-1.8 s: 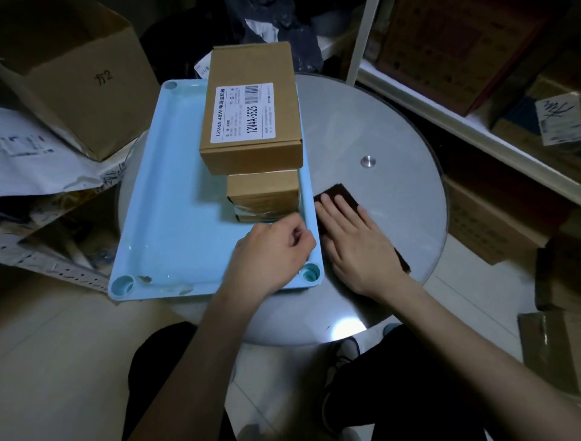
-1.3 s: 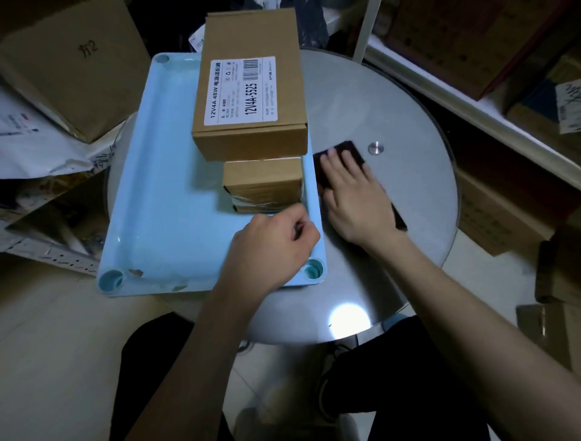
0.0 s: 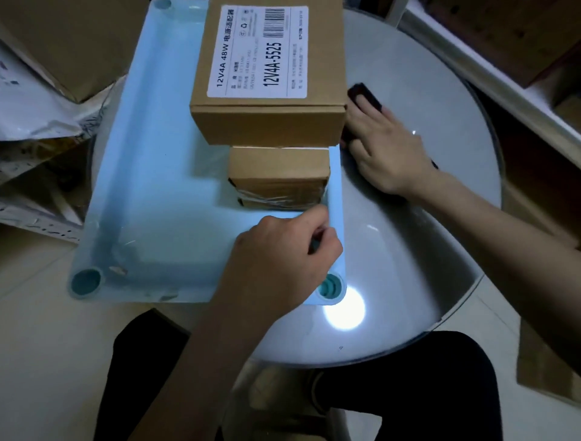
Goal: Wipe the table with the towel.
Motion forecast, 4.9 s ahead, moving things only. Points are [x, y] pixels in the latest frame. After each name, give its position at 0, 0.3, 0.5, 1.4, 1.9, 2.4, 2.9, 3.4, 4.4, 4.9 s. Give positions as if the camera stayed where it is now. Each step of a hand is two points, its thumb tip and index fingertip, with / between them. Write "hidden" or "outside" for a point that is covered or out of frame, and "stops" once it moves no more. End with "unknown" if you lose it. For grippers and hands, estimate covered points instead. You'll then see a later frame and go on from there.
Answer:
dark brown towel: [377, 130] [399, 83] [369, 107] [418, 125] [454, 153] [458, 197] [449, 237] [440, 222] [459, 251] [451, 256]
left hand: [328, 231]/[307, 239] [328, 232]/[306, 243] [328, 232]/[307, 243] [327, 228]/[306, 238] [327, 229]/[306, 236] [327, 230]/[305, 232] [329, 230]/[307, 233] [330, 231]/[310, 237] [406, 234]/[378, 271] [451, 252]/[418, 262]
right hand: [355, 139]/[340, 106] [381, 75]/[386, 53] [327, 106]/[317, 76] [399, 118]/[399, 86] [436, 146]/[439, 114] [441, 193]/[437, 151] [435, 235]/[404, 193] [429, 222]/[403, 181] [503, 191]/[452, 188] [470, 198]/[428, 177]

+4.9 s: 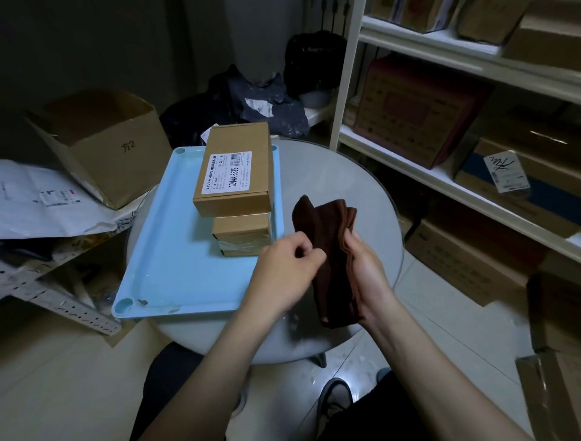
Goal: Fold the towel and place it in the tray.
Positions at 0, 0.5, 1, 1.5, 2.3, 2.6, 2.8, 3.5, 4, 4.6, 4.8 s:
dark brown towel: [334, 259] [309, 250] [318, 244] [260, 241] [322, 246] [300, 222] [342, 233] [323, 233] [304, 214] [295, 222] [292, 232]
left hand: [321, 251]/[310, 260] [256, 228]/[252, 223] [264, 204]/[266, 218] [211, 170]/[234, 166] [202, 230]/[238, 228] [229, 207]/[272, 203] [246, 205]/[278, 235] [276, 210]/[298, 211] [261, 177]/[258, 156] [251, 183]/[249, 175] [242, 179]/[240, 175]
right hand: [342, 229]/[322, 222] [361, 233]/[342, 218] [369, 221]/[354, 202] [349, 232]/[360, 193] [337, 179]/[322, 175] [346, 178]/[317, 177] [365, 180]/[358, 184] [353, 208]/[342, 184] [353, 199]/[359, 161] [348, 194]/[353, 173] [348, 193]/[352, 169]

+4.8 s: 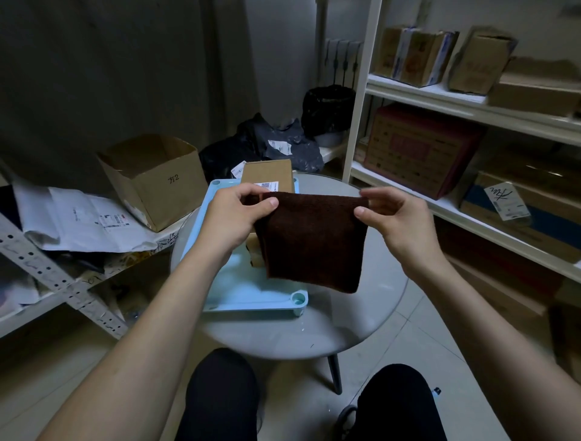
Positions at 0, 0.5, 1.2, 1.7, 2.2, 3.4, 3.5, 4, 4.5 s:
dark brown towel: [312, 239] [309, 242] [306, 255] [307, 265] [304, 264] [355, 285] [351, 285] [357, 292] [344, 280]
left hand: [275, 199]/[274, 196] [281, 211]/[278, 203] [274, 235]/[284, 234] [278, 259]/[281, 232] [270, 258]/[275, 239] [320, 257]/[321, 248] [305, 254]/[310, 253] [289, 269]/[286, 277] [289, 270]/[286, 276]
right hand: [355, 209]/[358, 192] [358, 203]/[359, 207] [351, 235]/[344, 225] [331, 253]/[318, 247] [338, 260]/[330, 231] [388, 274]/[394, 262] [378, 268]/[384, 259] [347, 285]/[338, 256] [320, 266]/[331, 244]

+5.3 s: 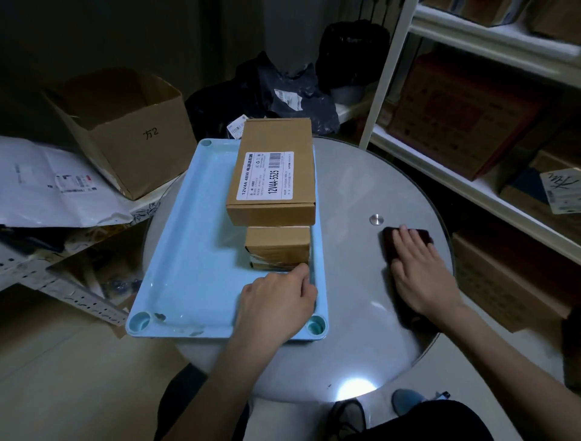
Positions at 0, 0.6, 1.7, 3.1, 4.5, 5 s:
dark brown towel: [413, 275] [407, 253] [391, 227] [356, 238] [402, 218] [416, 241]
left hand: [306, 277]/[299, 284] [306, 275]/[298, 281] [302, 287]/[296, 292] [297, 286]/[290, 294] [302, 276]/[293, 282] [303, 276]/[293, 279]
right hand: [395, 258]/[397, 230] [389, 234]/[391, 208] [375, 210]/[372, 188] [345, 231]/[327, 209] [385, 201]/[388, 193] [398, 226]/[394, 203]

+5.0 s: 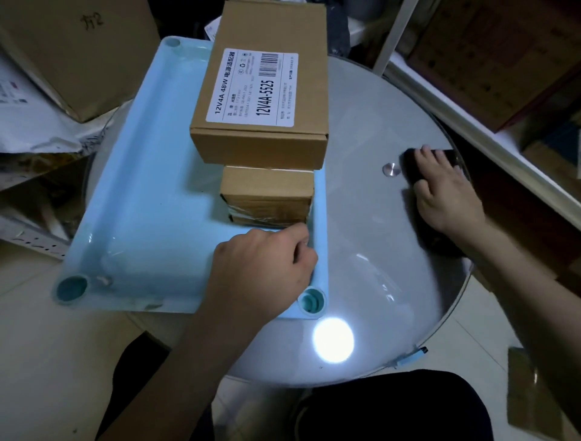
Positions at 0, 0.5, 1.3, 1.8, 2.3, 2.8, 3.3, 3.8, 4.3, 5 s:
dark brown towel: [438, 200] [426, 228] [382, 236] [404, 236] [424, 254] [391, 263] [357, 253] [393, 259] [418, 273] [501, 249]
left hand: [299, 238]/[285, 240] [299, 238]/[286, 240] [302, 237]/[290, 247] [301, 239]/[290, 248] [303, 239]/[290, 248] [301, 238]/[291, 247] [304, 239]/[295, 248] [301, 241]/[293, 253] [301, 239]/[291, 252] [309, 233]/[303, 245]
right hand: [420, 180]/[417, 149] [414, 215]/[398, 177] [365, 223]/[351, 185] [383, 215]/[390, 177] [410, 231]/[408, 192] [376, 247]/[362, 206] [328, 238]/[316, 198] [380, 235]/[376, 203] [403, 251]/[393, 215] [534, 220]/[525, 179]

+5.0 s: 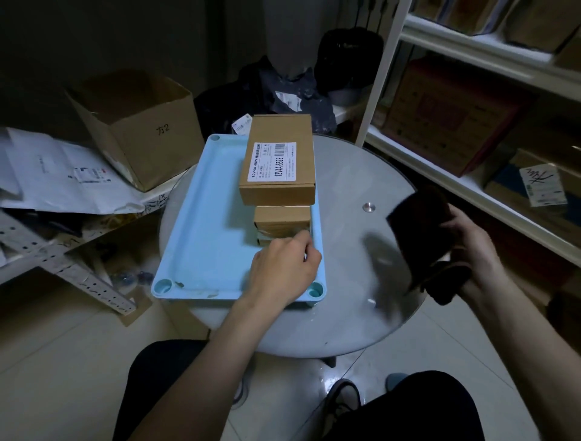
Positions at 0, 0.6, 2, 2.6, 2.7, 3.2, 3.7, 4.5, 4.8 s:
dark brown towel: [428, 244] [334, 258] [358, 245] [310, 218] [323, 229] [425, 245] [350, 232] [338, 196] [356, 210]
left hand: [308, 242]/[305, 251] [338, 228]/[339, 229] [279, 183]/[303, 182] [286, 134]/[295, 132] [261, 122]/[279, 132] [320, 243]/[341, 257] [304, 170]/[310, 162] [296, 165]/[298, 150] [311, 208]/[307, 195]
right hand: [441, 223]/[431, 200] [375, 236]/[368, 227] [443, 233]/[418, 230] [360, 239]/[335, 218] [377, 231]/[344, 207] [395, 196]/[410, 185] [413, 210]/[392, 171] [393, 173]/[398, 160] [413, 135]/[404, 119]

